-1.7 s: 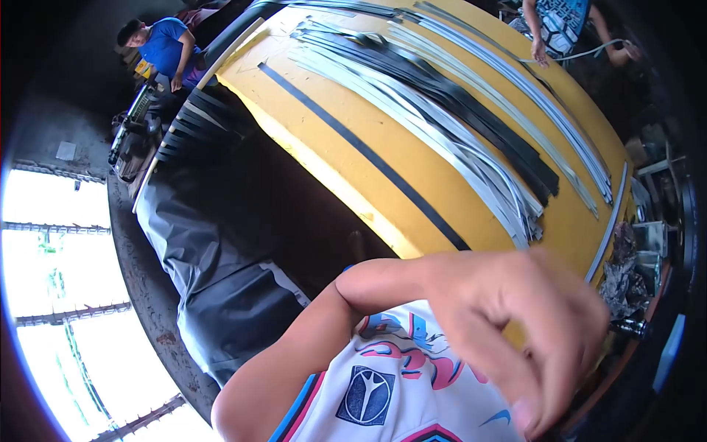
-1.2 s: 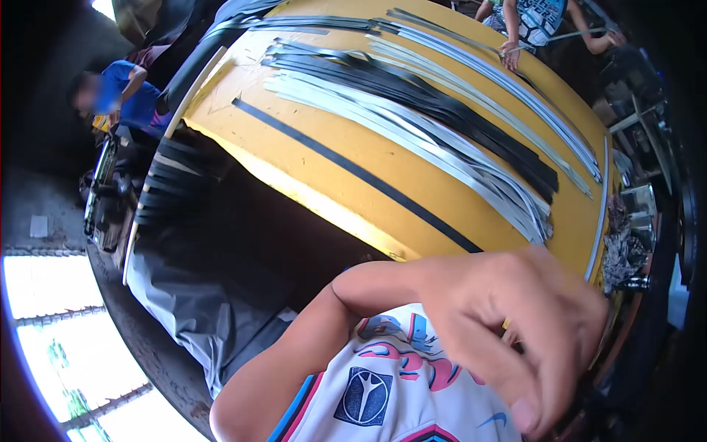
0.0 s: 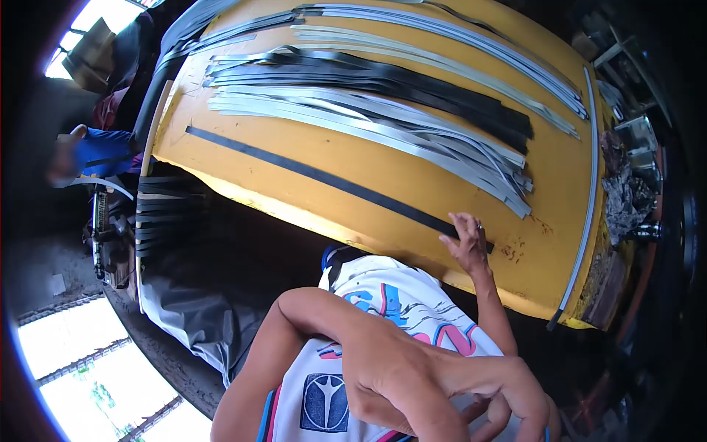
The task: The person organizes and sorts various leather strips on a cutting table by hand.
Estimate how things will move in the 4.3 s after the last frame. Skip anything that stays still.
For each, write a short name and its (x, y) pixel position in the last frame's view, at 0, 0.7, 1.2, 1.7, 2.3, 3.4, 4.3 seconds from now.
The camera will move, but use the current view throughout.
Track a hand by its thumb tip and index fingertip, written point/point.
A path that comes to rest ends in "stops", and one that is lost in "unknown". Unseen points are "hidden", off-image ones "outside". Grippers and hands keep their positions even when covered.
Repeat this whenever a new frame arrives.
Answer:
light grey leather strip: hidden hidden hidden hidden (366, 129) (244, 232) (172, 170)
left hand: outside (246, 147)/(240, 129) (226, 155)/(217, 144) (342, 161)/(347, 147) (347, 130)/(352, 121) (219, 252)/(227, 253) (201, 153)/(204, 141)
right hand: (451, 233)/(457, 217) (500, 255)/(509, 244) (416, 154)/(424, 139) (429, 160)/(431, 149) (501, 167)/(502, 160) (225, 256)/(227, 222) (162, 191)/(158, 180)

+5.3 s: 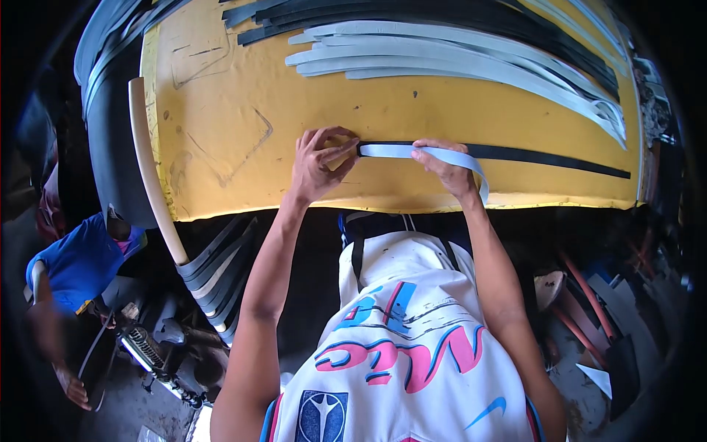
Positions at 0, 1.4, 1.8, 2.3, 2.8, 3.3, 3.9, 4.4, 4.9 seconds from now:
left hand: (352, 159)/(358, 142) (352, 159)/(356, 142) (343, 156)/(350, 134) (354, 155)/(353, 128) (363, 154)/(367, 139) (365, 154)/(370, 144) stops

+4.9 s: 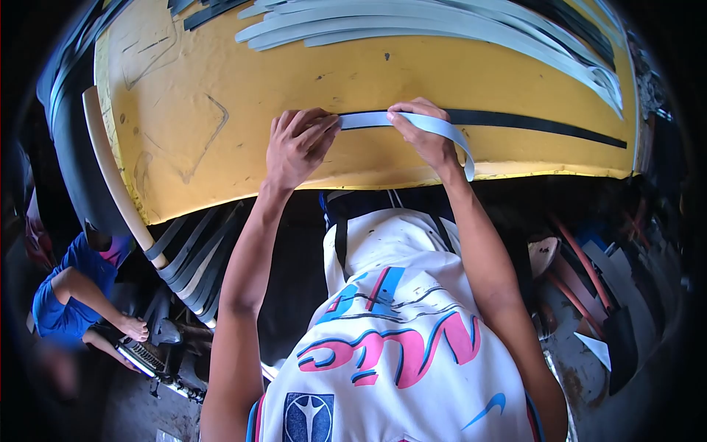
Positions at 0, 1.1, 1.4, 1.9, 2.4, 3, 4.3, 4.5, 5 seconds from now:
light grey leather strip: (425, 123) (422, 122) (424, 123) (427, 123) (497, 130) (517, 138) (513, 130) (514, 130) (500, 126)
left hand: (333, 132)/(336, 119) (302, 149)/(302, 124) (385, 158)/(373, 117) unknown
right hand: (393, 116)/(394, 113) (393, 116)/(395, 111) (391, 116)/(393, 111) (445, 122)/(437, 108) (593, 153)/(587, 129) (577, 161)/(573, 144) (564, 150)/(561, 137) (562, 150)/(560, 137) (558, 146)/(555, 134)

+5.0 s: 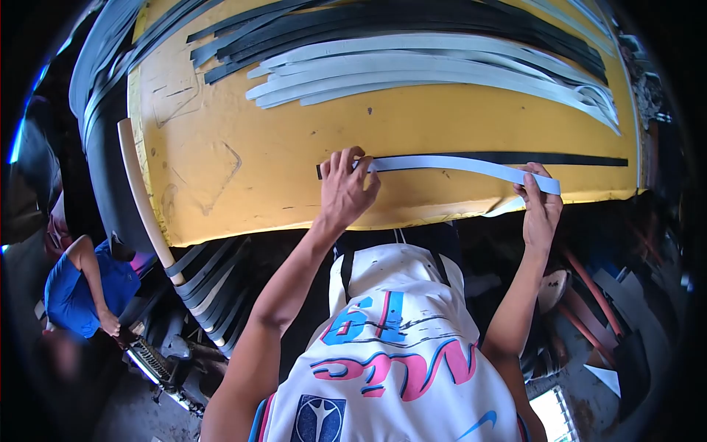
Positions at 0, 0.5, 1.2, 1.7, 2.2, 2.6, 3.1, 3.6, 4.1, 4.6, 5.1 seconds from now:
left hand: (371, 175)/(371, 158) (409, 174)/(411, 153) (392, 168)/(400, 151) (409, 170)/(409, 154) (408, 170)/(410, 156) (408, 170)/(411, 156) (408, 170)/(410, 156) (406, 169)/(410, 154) (433, 169)/(434, 154) stops
right hand: (530, 176)/(528, 165) (530, 175)/(528, 163) (524, 173)/(530, 162) (521, 168)/(524, 164) (522, 166)/(525, 162) (518, 161)/(522, 156) (514, 160)/(517, 156) (514, 161)/(516, 158) (511, 162)/(515, 157) (505, 160)/(513, 156) (504, 160)/(511, 156)

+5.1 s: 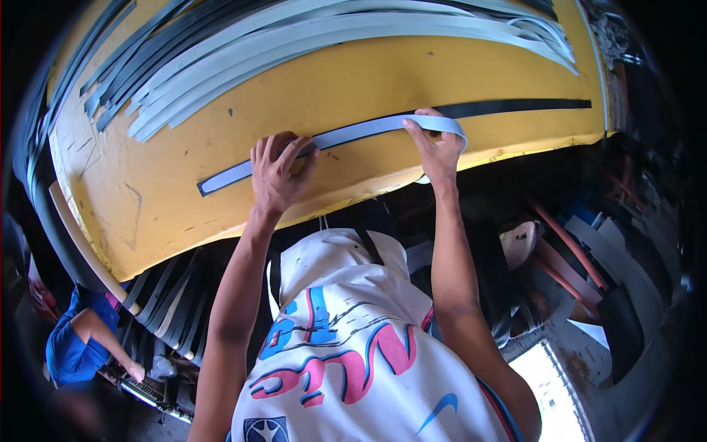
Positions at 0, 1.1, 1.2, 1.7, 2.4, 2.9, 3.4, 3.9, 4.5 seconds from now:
light grey leather strip: (368, 128) (376, 127) (376, 126) (372, 127) (366, 129) (416, 119) (452, 118) (447, 113) (450, 111)
left hand: (312, 153)/(310, 138) (313, 153)/(310, 138) (313, 152)/(310, 138) (369, 165)/(365, 126) (305, 183)/(276, 149) (404, 159)/(393, 115) (405, 158)/(395, 115) (415, 127)/(415, 109) (413, 126)/(416, 112)
right hand: (407, 122)/(417, 115) (406, 121)/(416, 114) (405, 121)/(415, 114) (403, 122)/(416, 113) (405, 121)/(418, 114) (449, 115)/(444, 109) (561, 124)/(556, 111) (542, 121)/(541, 116) (534, 115)/(534, 108)

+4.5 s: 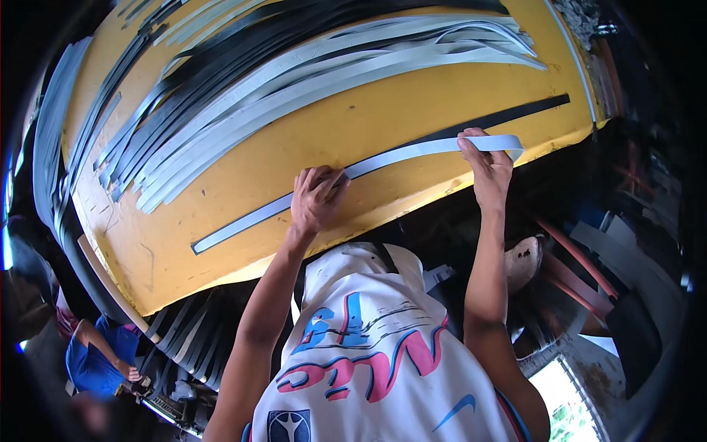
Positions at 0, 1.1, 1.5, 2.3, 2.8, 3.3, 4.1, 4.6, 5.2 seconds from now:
light grey leather strip: (370, 165) (378, 161) (383, 159) (391, 156) (397, 154) (396, 154) (392, 156) (392, 156) (407, 149)
left hand: (344, 184)/(342, 171) (345, 183)/(345, 168) (375, 171)/(373, 157) stops
right hand: (463, 142)/(464, 134) (458, 142)/(462, 133) (459, 143)/(462, 133) (455, 134)/(461, 128) (453, 136)/(458, 129) stops

